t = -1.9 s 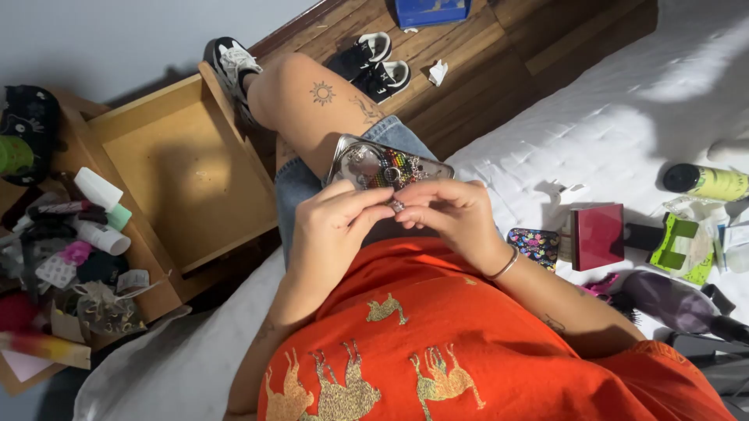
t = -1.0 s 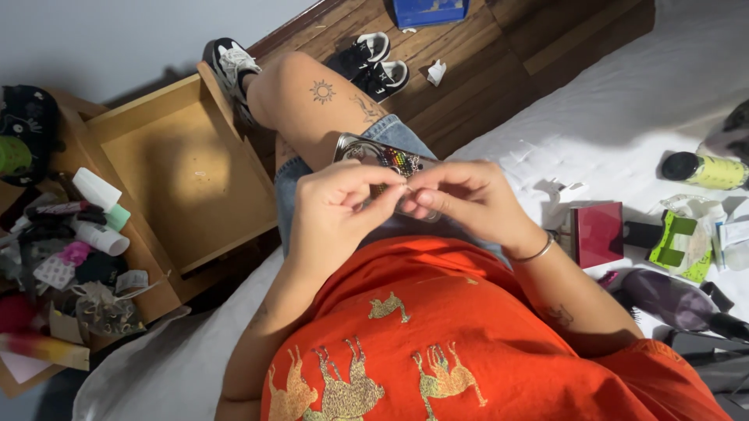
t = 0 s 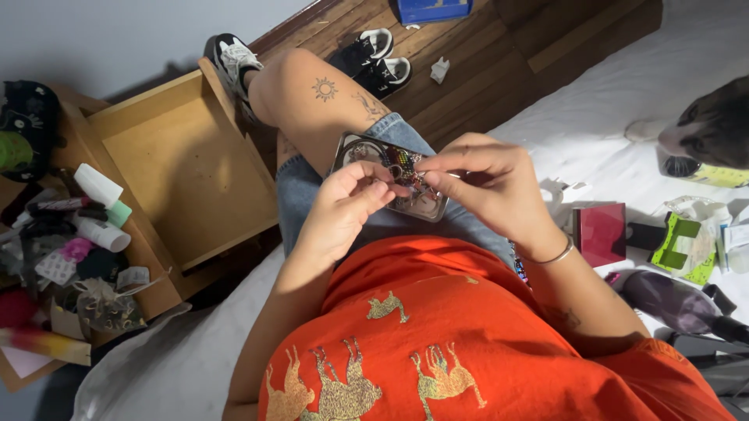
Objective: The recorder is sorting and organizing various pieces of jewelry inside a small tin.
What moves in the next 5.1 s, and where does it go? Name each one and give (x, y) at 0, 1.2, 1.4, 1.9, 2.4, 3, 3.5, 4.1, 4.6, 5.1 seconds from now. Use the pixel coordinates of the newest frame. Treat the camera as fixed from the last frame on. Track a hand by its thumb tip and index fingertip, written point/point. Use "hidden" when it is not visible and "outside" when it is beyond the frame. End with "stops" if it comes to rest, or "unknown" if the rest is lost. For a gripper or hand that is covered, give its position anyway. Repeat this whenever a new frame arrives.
thin silver chain with charms: (410, 179) (397, 182) (399, 187) (398, 187) (393, 179) (399, 176) (400, 184) (399, 187) (407, 187) (406, 194)
left hand: (382, 183)/(389, 176) (391, 194)/(394, 171) (389, 190)/(389, 158) (389, 186)/(384, 154) (376, 184)/(378, 160) (384, 186)/(390, 165) (390, 188)/(391, 172) (388, 192)/(390, 179) (390, 197)/(398, 186) (394, 197)/(395, 184)
right hand: (433, 180)/(424, 164) (412, 194)/(407, 178) (413, 196)/(406, 177) (415, 192)/(412, 177) (413, 189)/(408, 173) (413, 192)/(408, 176) (409, 194)/(410, 168) (406, 201)/(412, 179) (413, 204)/(409, 175) (407, 210)/(397, 180)

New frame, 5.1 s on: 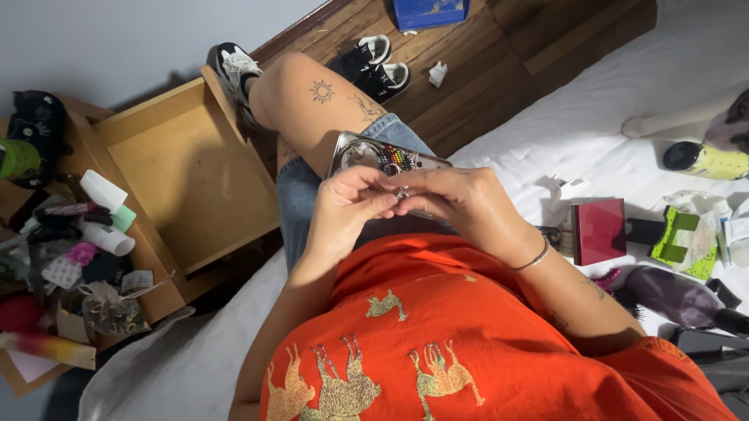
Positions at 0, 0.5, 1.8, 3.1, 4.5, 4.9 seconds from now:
thin silver chain with charms: (401, 193) (403, 200) (385, 184) (375, 182) (392, 192) (390, 193)
left hand: (390, 196)/(391, 184) (395, 204)/(384, 193) (375, 184)/(363, 172) (378, 189)/(374, 142) (379, 194)/(364, 161) (382, 197)/(371, 165)
right hand: (403, 209)/(392, 179) (408, 208)/(406, 190) (396, 190)/(394, 184) (389, 185)/(390, 174) (402, 201)/(392, 161) (402, 206)/(394, 171)

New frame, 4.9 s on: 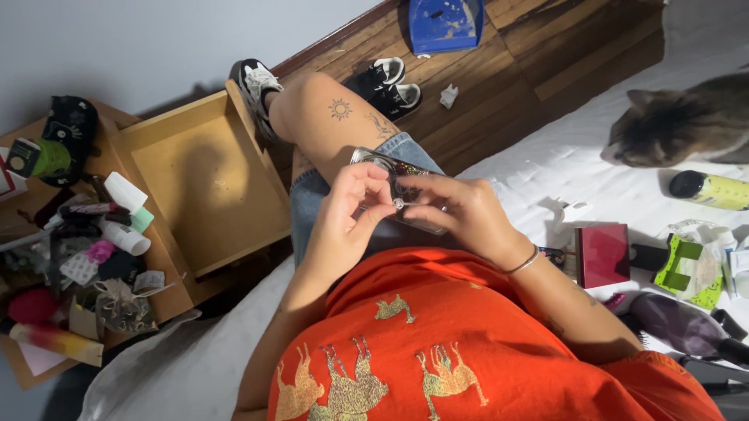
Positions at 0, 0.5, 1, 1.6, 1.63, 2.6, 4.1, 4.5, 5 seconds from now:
thin silver chain with charms: (399, 203) (402, 214) (407, 211) (439, 182) (439, 183) (444, 200) (380, 190) (352, 184) (328, 188)
left hand: (391, 207)/(382, 176) (393, 215)/(388, 175) (400, 214)/(400, 201) (372, 191)/(373, 185) (381, 197)/(383, 189) (419, 219)/(413, 216) (380, 205)/(368, 187) (355, 194)/(349, 180) (318, 194)/(316, 183)
right hand: (410, 216)/(403, 182) (409, 226)/(403, 206) (414, 220)/(404, 202) (447, 174)/(437, 162) (449, 178)/(440, 164) (453, 201)/(452, 192) (405, 197)/(390, 181) (372, 200)/(351, 178) (334, 197)/(328, 174)

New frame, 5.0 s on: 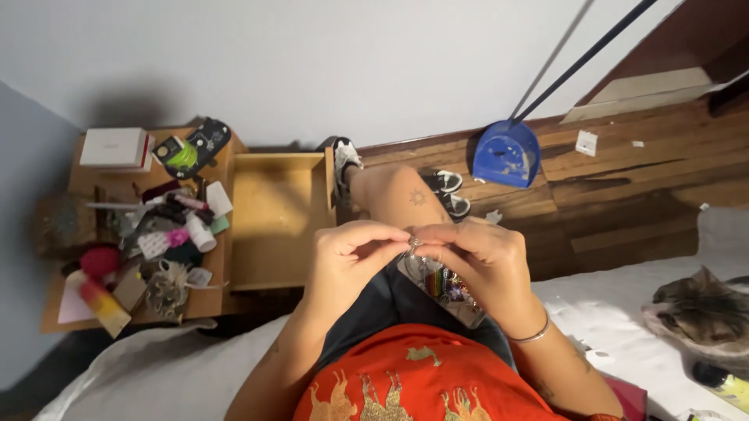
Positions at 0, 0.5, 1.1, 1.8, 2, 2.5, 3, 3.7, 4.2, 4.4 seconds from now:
thin silver chain with charms: (414, 243) (399, 249) (390, 246) (380, 248) (386, 258) (337, 254) (369, 248) (400, 247) (405, 258) (403, 257)
left hand: (401, 246)/(403, 236) (391, 252)/(386, 240) (380, 258)/(374, 245) (341, 230)/(340, 225) (326, 204)/(325, 198) (301, 211)/(292, 197) (292, 211)/(287, 200) (398, 258)/(406, 258) (393, 264)/(397, 250) (391, 263)/(393, 252)
right hand: (419, 251)/(423, 233) (405, 256)/(403, 237) (393, 255)/(392, 243) (399, 255)/(391, 249) (397, 252)/(387, 254) (391, 251)/(377, 239) (431, 228)/(427, 238) (433, 240)/(433, 255) (420, 251)/(418, 251) (413, 278)/(411, 244)

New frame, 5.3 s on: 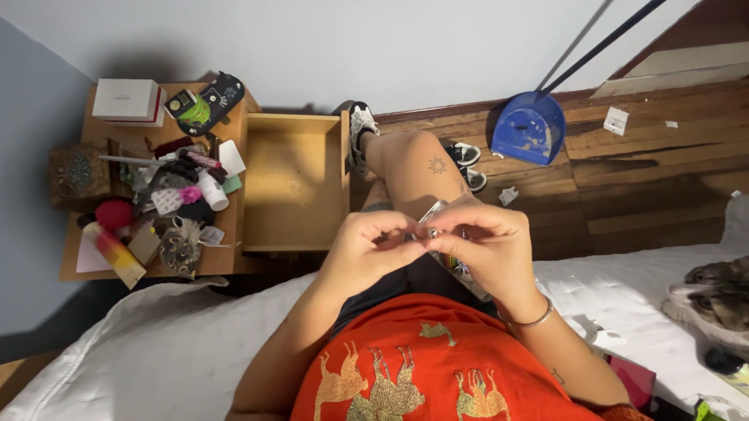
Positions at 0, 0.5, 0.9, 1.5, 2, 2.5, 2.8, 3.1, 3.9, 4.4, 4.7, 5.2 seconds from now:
thin silver chain with charms: (423, 235) (410, 236) (418, 241) (410, 228) (404, 226) (412, 225) (434, 230) (464, 269) (463, 248) (453, 261) (455, 259) (448, 256)
left hand: (420, 248)/(424, 239) (394, 228)/(409, 189) (396, 218)/(389, 205) (391, 203)/(394, 199) (356, 169)/(351, 160) (379, 195)/(376, 184) (420, 229)/(426, 206) (416, 214)/(415, 192) (434, 248)/(429, 220) (438, 262)/(434, 254) (440, 263)/(433, 254) (436, 257)/(435, 245)
right hand: (433, 242)/(435, 225) (447, 215)/(447, 199) (437, 221)/(444, 203) (435, 219)/(423, 204) (422, 209)/(413, 230) (448, 238)/(444, 208) (472, 226)/(465, 211) (467, 239)/(472, 221) (479, 241)/(477, 215) (463, 264)/(481, 253) (465, 263)/(484, 256) (462, 272)/(473, 262)

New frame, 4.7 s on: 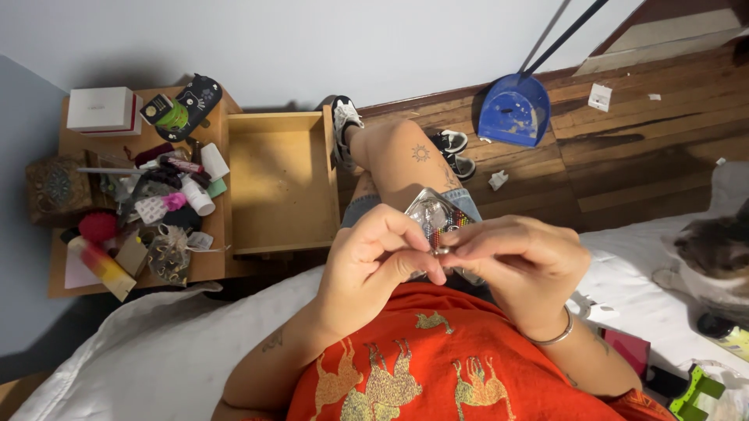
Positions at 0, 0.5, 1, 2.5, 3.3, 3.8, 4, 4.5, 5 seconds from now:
thin silver chain with charms: (440, 250) (433, 248) (435, 256) (451, 234) (462, 243) (460, 240) (459, 242) (452, 249) (457, 254)
left hand: (426, 255)/(419, 247) (421, 250)/(419, 238) (433, 257)/(420, 243) (444, 234)/(441, 220) (458, 237)/(456, 229) (453, 234)/(449, 215) (455, 243)/(449, 223) (437, 246)/(438, 235) (446, 250)/(442, 241)
right hand: (451, 254)/(469, 245) (447, 263)/(457, 252) (450, 261)/(455, 246) (456, 240)/(461, 226) (465, 244)/(465, 233) (462, 234)/(468, 225) (462, 243)/(471, 227) (468, 256)/(470, 245) (458, 261)/(468, 240)

